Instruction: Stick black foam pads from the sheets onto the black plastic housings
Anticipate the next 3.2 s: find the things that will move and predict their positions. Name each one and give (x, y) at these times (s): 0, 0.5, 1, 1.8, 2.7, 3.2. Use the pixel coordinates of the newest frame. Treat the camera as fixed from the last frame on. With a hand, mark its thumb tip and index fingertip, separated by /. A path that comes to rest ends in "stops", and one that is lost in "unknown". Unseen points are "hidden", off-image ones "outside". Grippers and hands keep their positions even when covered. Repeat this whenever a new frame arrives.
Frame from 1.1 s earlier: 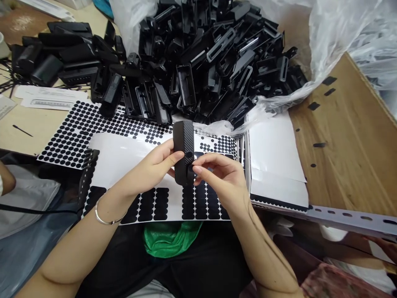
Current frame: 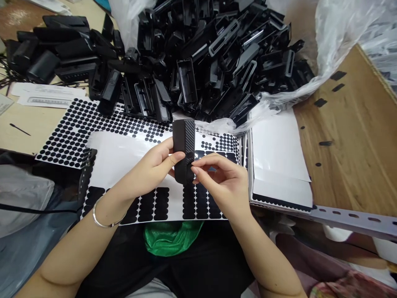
black plastic housing: (184, 151) (184, 152) (185, 151) (183, 142) (187, 164) hidden
left hand: (190, 149)/(195, 148) (190, 150)/(195, 150) (192, 149)/(195, 148) (195, 154)/(188, 141) (137, 114)/(179, 130) (177, 125)/(186, 146)
right hand: (191, 168)/(192, 166) (193, 167)/(191, 169) (193, 171)/(193, 175) (186, 170)/(183, 150) (197, 188)/(190, 178) (183, 192)/(189, 190)

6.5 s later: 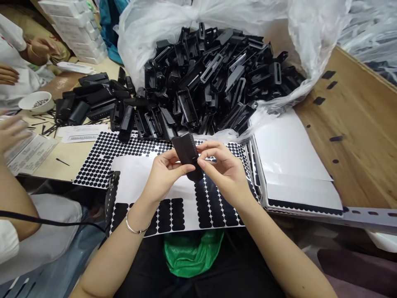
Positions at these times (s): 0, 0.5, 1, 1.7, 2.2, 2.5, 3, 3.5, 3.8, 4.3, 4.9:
black plastic housing: (187, 156) (186, 155) (192, 159) (172, 145) (177, 147) (186, 156) stops
round black foam pad: (195, 159) (195, 160) (188, 155) (179, 149) (182, 150) (191, 158) stops
oblong black foam pad: hidden hidden hidden (196, 168) (223, 140) (199, 178) (196, 175) stops
left hand: (198, 166)/(191, 157) (198, 166)/(190, 158) (203, 173)/(196, 164) (183, 153)/(175, 145) (186, 154)/(179, 146) (192, 159)/(187, 150) (197, 163)/(191, 153) (195, 162)/(190, 152) stops
right hand: (198, 159)/(198, 163) (197, 160)/(197, 164) (188, 167)/(194, 151) (197, 166)/(191, 168) (222, 142)/(226, 143) (202, 174)/(204, 177) (198, 171)/(198, 174) (196, 169)/(197, 172) stops

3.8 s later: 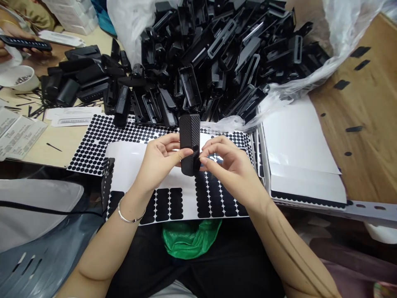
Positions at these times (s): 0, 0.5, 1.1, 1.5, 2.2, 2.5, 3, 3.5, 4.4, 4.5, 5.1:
left hand: (199, 150)/(192, 139) (199, 151)/(192, 140) (198, 150)/(191, 141) (195, 147)/(191, 142) (195, 146)/(192, 139) (196, 150)/(192, 144) (198, 147)/(193, 142) (191, 144)/(189, 140) (135, 112)/(150, 120) (147, 118)/(155, 125) (179, 132)/(179, 132)
right hand: (199, 158)/(199, 160) (198, 157)/(198, 160) (197, 158)/(200, 163) (198, 162)/(195, 165) (203, 164)/(199, 128) (194, 167)/(188, 154) (193, 164)/(206, 168) (196, 171)/(204, 166) (210, 231)/(209, 232) (198, 216)/(196, 217) (192, 117)/(184, 109)

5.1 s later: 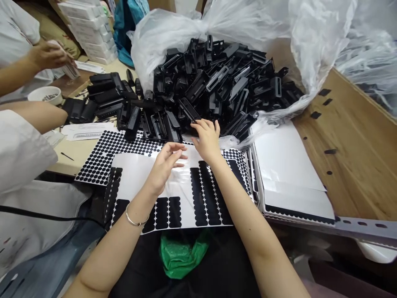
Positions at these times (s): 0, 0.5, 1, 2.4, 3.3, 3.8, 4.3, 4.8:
black plastic housing: (190, 112) (182, 156) (182, 163) (204, 175) (199, 171) (198, 171) stops
oblong black foam pad: hidden hidden (198, 175) (210, 166) (205, 163) (203, 163) stops
left hand: (183, 147)/(182, 147) (190, 159)/(185, 159) (189, 150)/(182, 154) (208, 186)/(202, 172) (208, 183)/(200, 170) stops
right hand: (192, 135)/(186, 128) (191, 156)/(189, 151) (197, 170)/(195, 171) (211, 161)/(210, 166) (207, 156)/(206, 163) (205, 157)/(204, 164) stops

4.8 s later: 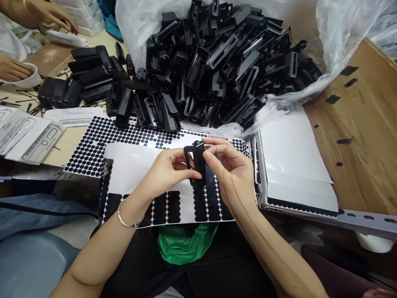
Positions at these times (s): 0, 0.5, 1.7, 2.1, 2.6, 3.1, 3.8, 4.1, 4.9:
black plastic housing: (195, 165) (194, 163) (196, 161) (198, 160) (201, 159) (202, 165) (208, 162) (206, 161) (189, 145)
left hand: (207, 179)/(199, 166) (205, 176)/(199, 166) (209, 172)/(200, 162) (208, 171)/(198, 165) (209, 175)/(199, 158) (210, 175)/(203, 167) (208, 171)/(197, 165) (204, 155)/(195, 160) (185, 140)/(179, 139)
right hand: (203, 151)/(204, 157) (202, 155)/(205, 160) (190, 167)/(185, 157) (195, 180)/(185, 175) (200, 155)/(196, 146) (193, 163)/(189, 151) (200, 164)/(199, 150) (203, 164)/(198, 139) (214, 148)/(210, 149)

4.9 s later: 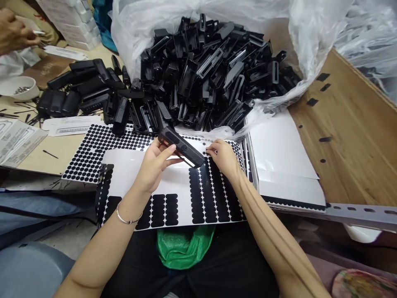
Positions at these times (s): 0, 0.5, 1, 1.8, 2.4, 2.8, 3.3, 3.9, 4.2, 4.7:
black plastic housing: (182, 147) (184, 151) (185, 152) (182, 149) (189, 157) (206, 175) hidden hidden hidden hidden
black plastic housing: hidden hidden hidden hidden hidden hidden hidden (186, 125) (179, 152) (170, 141)
round black foam pad: (207, 151) (209, 144) (194, 156) (188, 155) hidden hidden hidden hidden hidden hidden
left hand: (178, 143)/(172, 143) (188, 154)/(179, 145) (194, 159)/(179, 152) (189, 157)/(170, 156) (193, 165)/(176, 159) (190, 179)/(183, 150) (179, 147)/(181, 149) (180, 151)/(175, 133) (181, 157)/(183, 142) (178, 147)/(171, 139)
right hand: (207, 150)/(204, 152) (208, 144)/(209, 146) (195, 155)/(196, 158) (199, 164)/(184, 159) (199, 161)/(192, 143) (206, 185)/(201, 163) (181, 208)/(175, 194) (190, 135)/(194, 133) (193, 145)/(195, 138) (193, 168)/(190, 170)

